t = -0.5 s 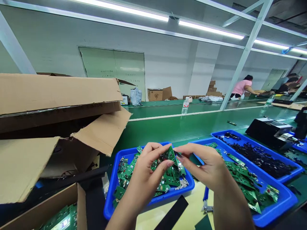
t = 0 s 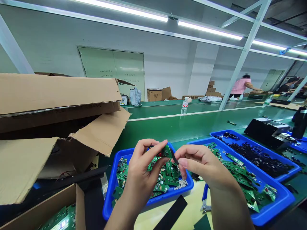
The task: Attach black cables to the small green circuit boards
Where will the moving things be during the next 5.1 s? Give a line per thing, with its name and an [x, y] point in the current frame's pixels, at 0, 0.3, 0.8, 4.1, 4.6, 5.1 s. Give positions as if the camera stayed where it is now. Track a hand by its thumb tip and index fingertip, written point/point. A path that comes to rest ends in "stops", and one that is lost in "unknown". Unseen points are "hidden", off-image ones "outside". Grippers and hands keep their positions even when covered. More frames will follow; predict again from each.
small green circuit board: [168, 155] [169, 155] [170, 158] [175, 153] [178, 148] [183, 146]
small black strip: hidden hidden hidden [173, 130] [177, 124] [186, 120]
left hand: [163, 157]/[168, 143] [165, 158]/[169, 143] [173, 166]/[173, 148] [177, 161]/[177, 148] [179, 160]/[178, 147] [180, 160]/[178, 149]
right hand: [176, 162]/[175, 164] [176, 160]/[179, 168] [173, 162]/[178, 169] [178, 150]/[171, 132] [180, 144]/[174, 126] [188, 142]/[183, 124]

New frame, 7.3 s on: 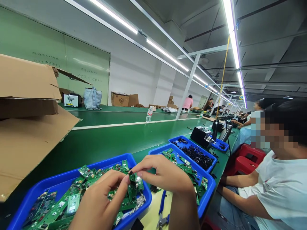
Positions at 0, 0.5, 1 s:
left hand: [131, 173]/[129, 193] [144, 177]/[140, 190] [157, 182]/[153, 181]

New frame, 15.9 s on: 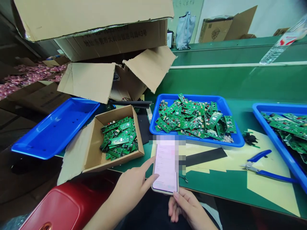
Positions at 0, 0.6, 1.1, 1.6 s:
left hand: [158, 173]/[155, 158] [155, 191]/[151, 158] [153, 181]/[151, 159] [151, 177]/[152, 160]
right hand: [173, 192]/[169, 203] [184, 188]/[176, 181] [173, 180]/[169, 170] [172, 184]/[168, 168]

